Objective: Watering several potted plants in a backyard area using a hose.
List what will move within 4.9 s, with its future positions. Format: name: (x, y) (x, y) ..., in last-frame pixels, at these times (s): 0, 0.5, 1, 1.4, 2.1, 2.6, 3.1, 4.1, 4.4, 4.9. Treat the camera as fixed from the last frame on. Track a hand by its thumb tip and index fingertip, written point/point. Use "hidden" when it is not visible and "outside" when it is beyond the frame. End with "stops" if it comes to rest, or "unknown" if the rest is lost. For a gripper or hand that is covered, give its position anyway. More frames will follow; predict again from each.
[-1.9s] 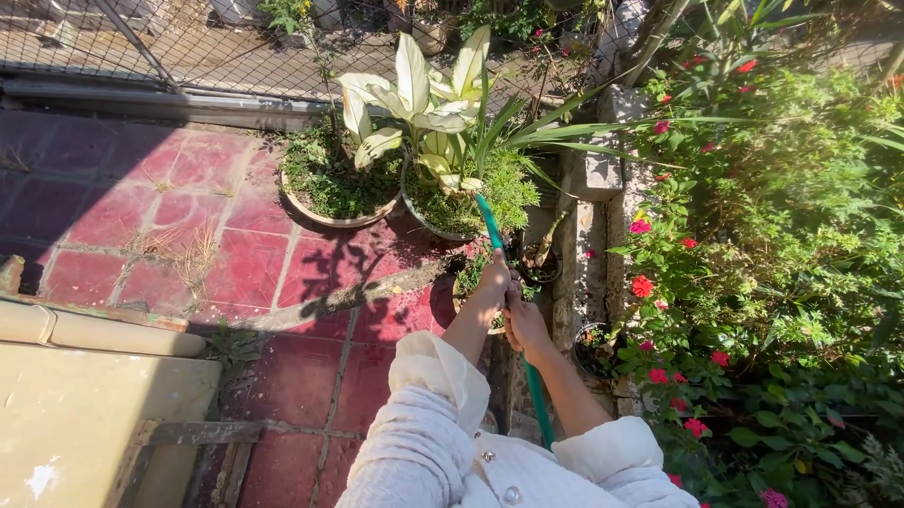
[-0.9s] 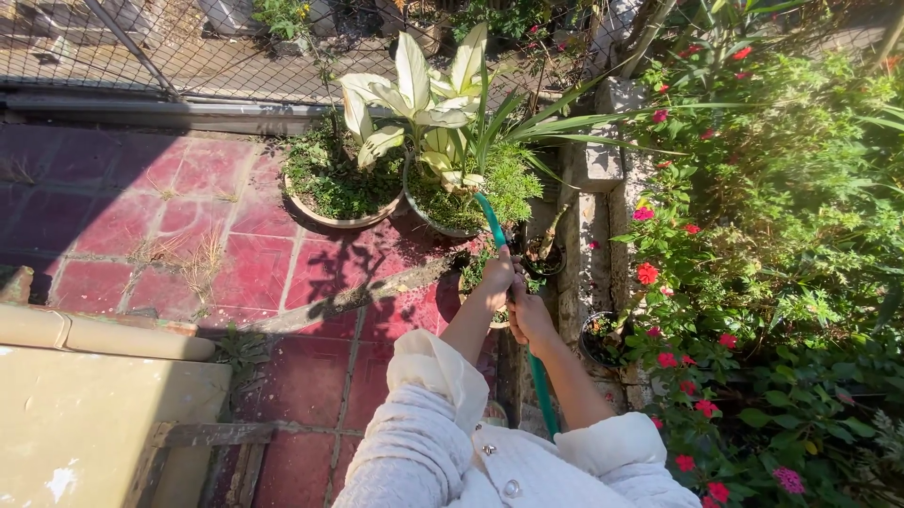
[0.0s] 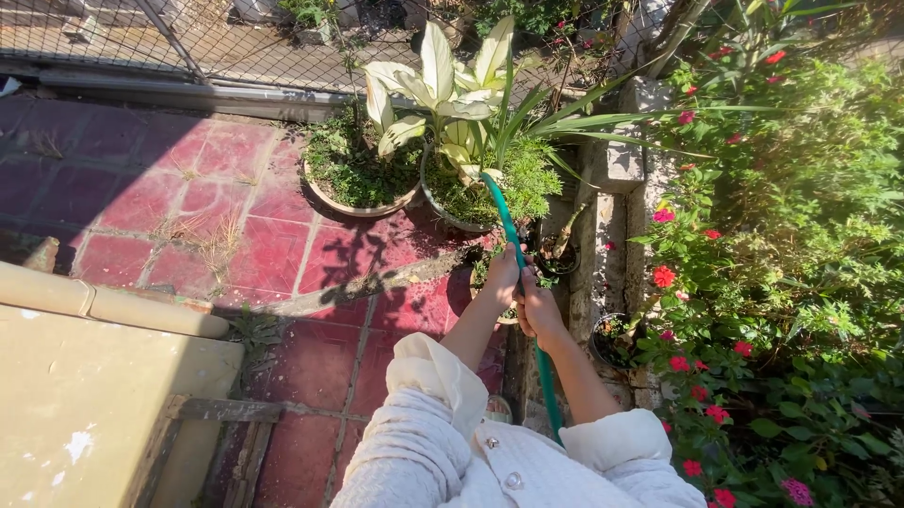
green garden hose: (518, 254) (511, 249) (494, 225) (493, 218) (496, 216) (496, 215) (490, 210) (490, 202) (498, 200) (521, 200)
left hand: (509, 243)/(527, 246) (501, 235)/(517, 238) (482, 210)/(498, 216) (486, 213)/(498, 221) (488, 210)/(501, 212) (485, 206)/(499, 206) (480, 199)/(493, 200) (478, 193)/(492, 197) (487, 190)/(501, 194) (510, 188)/(521, 196)
right hand: (528, 269)/(525, 306) (521, 259)/(519, 293) (501, 225)/(502, 261) (501, 225)/(501, 258) (505, 222)/(506, 252) (505, 219)/(508, 251) (497, 212)/(499, 245) (499, 201)/(499, 232) (506, 201)/(507, 232) (531, 199)/(530, 227)

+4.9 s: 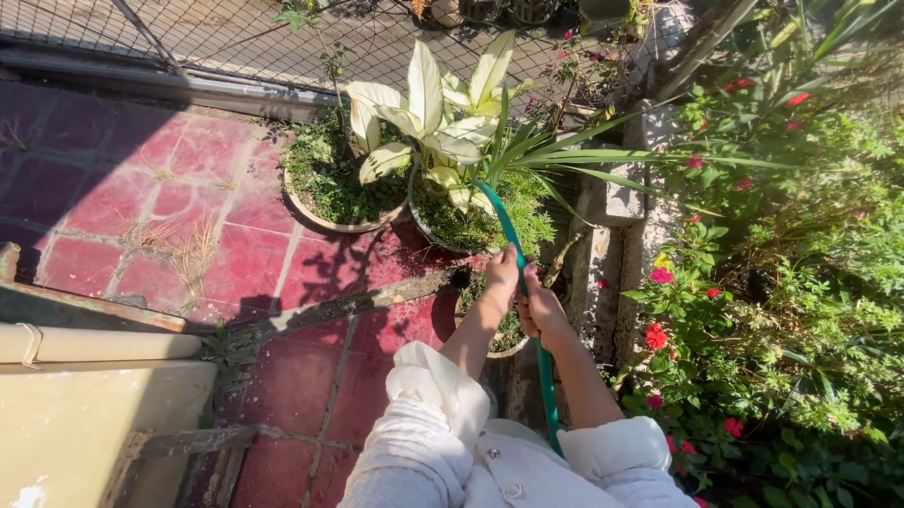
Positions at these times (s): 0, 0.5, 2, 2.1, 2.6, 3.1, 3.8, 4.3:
green garden hose: (521, 262) (560, 262) (600, 255) (601, 256) (587, 270) (588, 270) (548, 275) (491, 277)
left hand: (510, 243)/(523, 252) (552, 246)/(566, 251) (594, 245)/(601, 251) (594, 246)/(601, 251) (580, 254)/(590, 259) (582, 258)/(591, 263) (545, 268)/(558, 272) (485, 273)/(513, 272)
right hand: (533, 268)/(529, 302) (571, 268)/(564, 303) (611, 262)/(598, 294) (611, 262)/(598, 294) (603, 268)/(594, 299) (602, 273)/(593, 305) (560, 286)/(552, 323) (499, 283)/(494, 317)

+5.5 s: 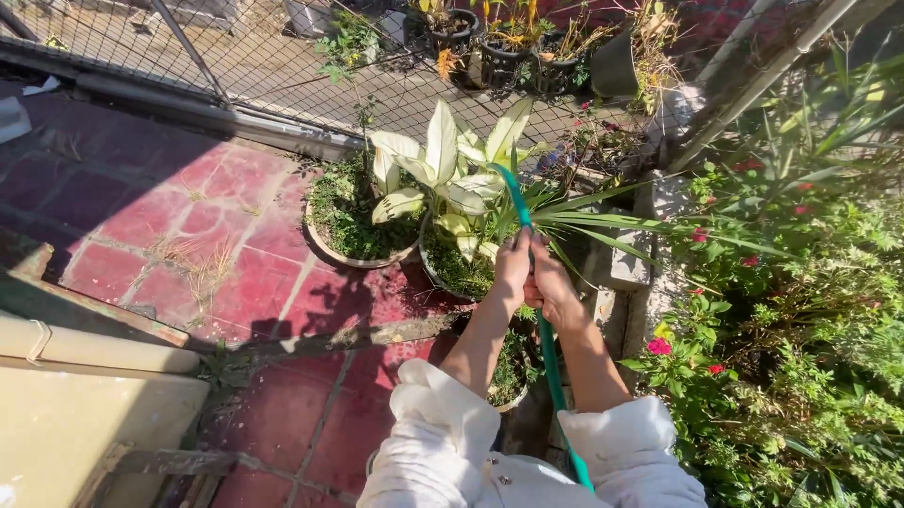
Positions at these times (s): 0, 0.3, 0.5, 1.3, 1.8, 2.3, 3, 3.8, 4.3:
green garden hose: (527, 226) (532, 227) (534, 228) (522, 229) (515, 227) (522, 230) (577, 245) (600, 243) (599, 246)
left hand: (524, 230)/(539, 237) (529, 230)/(543, 231) (531, 231)/(549, 240) (521, 231)/(533, 233) (515, 229)/(529, 234) (523, 233)/(535, 239) (577, 248)/(590, 255) (599, 246)/(607, 251) (599, 247)/(606, 254)
right hand: (539, 235)/(540, 270) (546, 239)/(547, 276) (548, 239)/(547, 274) (538, 237)/(544, 273) (529, 234)/(539, 267) (536, 239)/(543, 272) (588, 253)/(582, 284) (611, 251)/(599, 275) (609, 253)/(597, 278)

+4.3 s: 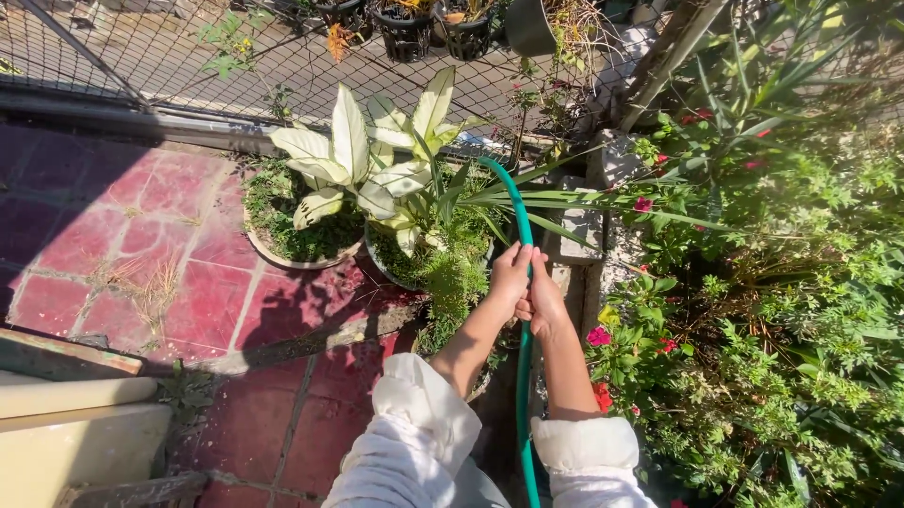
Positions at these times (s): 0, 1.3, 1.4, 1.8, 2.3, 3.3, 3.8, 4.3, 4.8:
green garden hose: (527, 243) (518, 246) (516, 246) (504, 247) (473, 267) (445, 293) (434, 295) (426, 294) (418, 298)
left hand: (527, 245)/(538, 250) (517, 250)/(527, 249) (515, 249)/(524, 247) (503, 252)/(516, 254) (473, 273)/(486, 275) (446, 295)/(457, 296) (435, 295)/(448, 289) (428, 297)/(439, 291) (421, 299)/(434, 299)
right hand: (538, 250)/(526, 279) (528, 252)/(525, 289) (526, 251)/(524, 290) (515, 253)/(508, 289) (484, 273)/(485, 313) (455, 296)/(459, 333) (442, 297)/(446, 333) (436, 298)/(440, 333) (428, 301)/(431, 336)

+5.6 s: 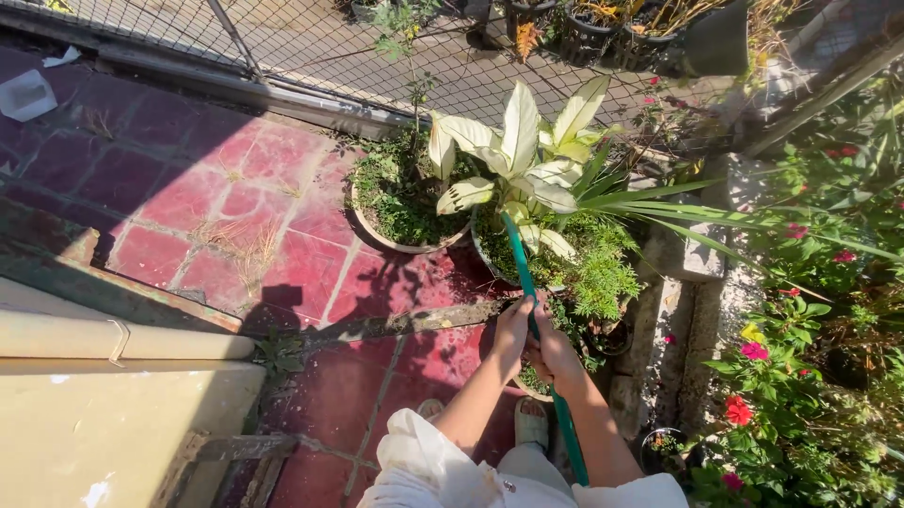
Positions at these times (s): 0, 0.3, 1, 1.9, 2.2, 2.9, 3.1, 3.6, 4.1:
green garden hose: (530, 294) (510, 310) (485, 315) (479, 318) (478, 318) (495, 313) (498, 312) (491, 316) (488, 314)
left hand: (529, 299)/(540, 303) (508, 290)/(515, 288) (483, 290)/(482, 284) (478, 293)/(481, 291) (476, 294)/(481, 292) (493, 289)/(499, 289) (498, 287)/(504, 288) (491, 292)/(497, 293) (487, 292)/(489, 290)
right hand: (546, 308)/(546, 347) (521, 322)/(524, 361) (490, 323)/(484, 349) (482, 327)/(483, 353) (481, 326)/(482, 355) (498, 322)/(497, 350) (502, 320)/(502, 351) (497, 324)/(497, 352) (493, 321)/(493, 353)

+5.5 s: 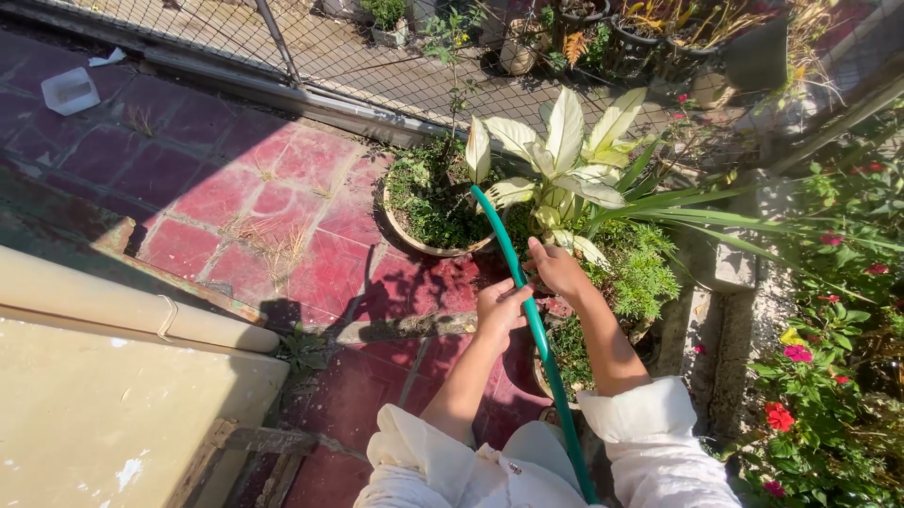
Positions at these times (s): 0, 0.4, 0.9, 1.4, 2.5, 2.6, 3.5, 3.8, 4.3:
green garden hose: (534, 319) (505, 286) (513, 288) (529, 298) (526, 322) (526, 326) (510, 347) (512, 348) (519, 346)
left hand: (530, 286)/(531, 282) (513, 292)/(516, 289) (492, 239)/(507, 255) (511, 243)/(526, 262) (510, 276)/(524, 294) (510, 279)/(524, 298) (492, 296)/(508, 314) (495, 295)/(510, 314) (503, 290)/(518, 310)
right hand: (531, 241)/(528, 257) (479, 199)/(478, 188) (469, 196)/(466, 189) (484, 199)/(483, 186) (499, 216)/(503, 207) (499, 220)/(504, 209) (481, 234)/(485, 226) (487, 232)/(492, 224) (501, 226)/(514, 209)

